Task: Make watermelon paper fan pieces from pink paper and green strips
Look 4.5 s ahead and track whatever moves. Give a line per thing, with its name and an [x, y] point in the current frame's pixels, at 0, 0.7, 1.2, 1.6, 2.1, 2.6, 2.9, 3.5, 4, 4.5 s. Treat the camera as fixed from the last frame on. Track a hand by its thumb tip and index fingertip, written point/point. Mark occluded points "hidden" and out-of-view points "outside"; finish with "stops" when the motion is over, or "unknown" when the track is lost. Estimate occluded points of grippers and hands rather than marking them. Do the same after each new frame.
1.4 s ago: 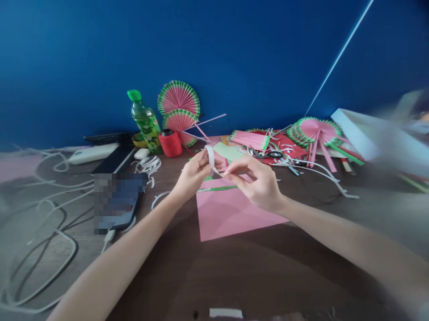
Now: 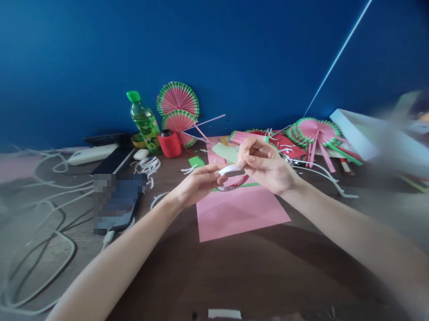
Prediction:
white tape roll: [231, 177] [231, 178] [235, 179] [232, 169] [186, 169] [181, 171] stops
piece of white tape: hidden hidden hidden [256, 155] [224, 166] [226, 169] [225, 171] [226, 174] [226, 182] [226, 187]
left hand: [222, 174]/[231, 171] [223, 175]/[234, 172] [225, 177]/[234, 173] [217, 168]/[226, 164] [195, 174]/[195, 173] [220, 174]/[219, 178] [217, 177]/[215, 182] [218, 176]/[214, 181] [217, 186]/[214, 188] [215, 187]/[212, 190]
right hand: [246, 158]/[247, 153] [246, 155]/[250, 154] [248, 152]/[253, 148] [257, 130]/[257, 133] [236, 155]/[239, 150] [231, 158]/[237, 157] [229, 161]/[235, 161] [231, 170]/[235, 166] [236, 183]/[236, 179] [236, 185]/[235, 183]

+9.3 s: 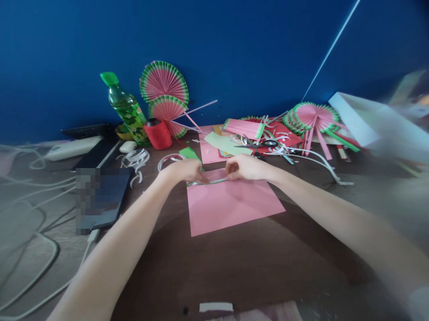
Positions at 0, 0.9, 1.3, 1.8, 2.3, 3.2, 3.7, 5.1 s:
white tape roll: [171, 164] [171, 164] [171, 164] [171, 164] [171, 164] [173, 166] [185, 151] [215, 156]
left hand: [209, 184]/[194, 181] [210, 183]/[195, 182] [208, 182]/[216, 179] [205, 183]/[220, 181] [208, 183]/[219, 182] [187, 172]/[177, 172] [191, 156]/[190, 154] [216, 161]/[218, 168]
right hand: [228, 180]/[228, 178] [229, 179]/[229, 178] [230, 180]/[227, 178] [232, 177]/[228, 176] [231, 178]/[229, 177] [232, 177]/[233, 175] [229, 151]/[226, 154] [223, 148]/[228, 149]

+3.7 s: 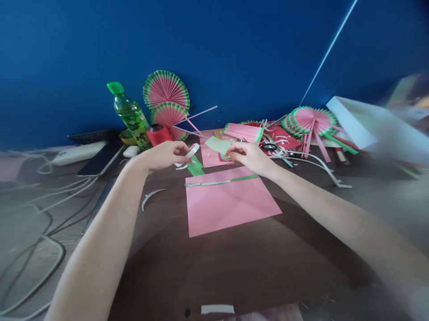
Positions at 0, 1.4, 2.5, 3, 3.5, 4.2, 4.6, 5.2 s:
white tape roll: [187, 156] [215, 161] [217, 159] [189, 159] [182, 164] stops
long green paper strip: [222, 182] [222, 182] [222, 182] [222, 182] [207, 187] [220, 179] [207, 181] [213, 181]
piece of white tape: [217, 183] [217, 183] [217, 183] [217, 183] [201, 190] [202, 189] [203, 189] [209, 189]
piece of white tape: hidden hidden [228, 151] [225, 153] [224, 160] [227, 160] [227, 159] [227, 156]
left hand: [193, 161]/[191, 158] [216, 165]/[218, 172] [212, 155]/[219, 158] [200, 162]/[197, 157] [204, 183]/[204, 184] [216, 182]/[221, 179] [219, 158]/[222, 162] [223, 161]/[230, 153]
right hand: [229, 155]/[226, 158] [223, 153]/[228, 153] [233, 138]/[241, 142] [228, 147]/[233, 148] [225, 154]/[233, 152] [227, 152]/[231, 148] [226, 152]/[227, 143] [226, 149]/[237, 143]

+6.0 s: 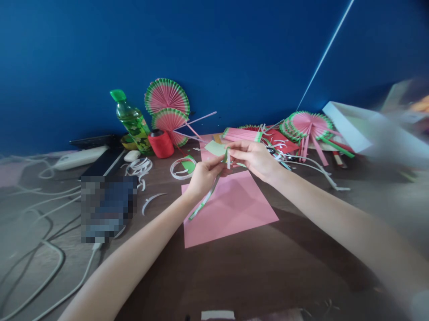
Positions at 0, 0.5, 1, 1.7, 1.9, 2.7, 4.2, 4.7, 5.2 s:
long green paper strip: [214, 185] [215, 186] [215, 186] [215, 186] [216, 186] [219, 180] [220, 169] stops
left hand: [225, 165]/[230, 155] [225, 165]/[230, 157] [226, 166]/[234, 160] [226, 166]/[233, 163] [227, 168]/[232, 165] [225, 163]/[227, 169] [223, 161]/[219, 169] [224, 164]/[221, 169] [223, 162]/[216, 167]

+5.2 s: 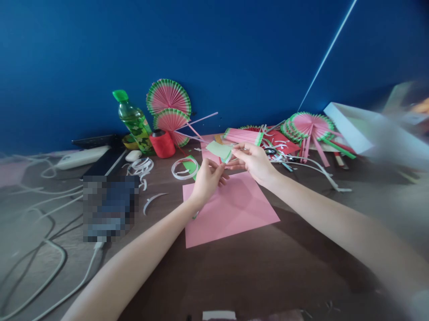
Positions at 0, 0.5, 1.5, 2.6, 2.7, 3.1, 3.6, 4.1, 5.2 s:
left hand: [225, 163]/[217, 167] [229, 168]/[229, 170] [231, 168]/[227, 174] [225, 172]/[226, 170] stops
right hand: [229, 150]/[233, 150] [231, 149]/[236, 149] [228, 156]/[233, 156] [226, 167]/[224, 173] [226, 167]/[225, 174] [227, 168]/[222, 172] [227, 164]/[225, 169] stops

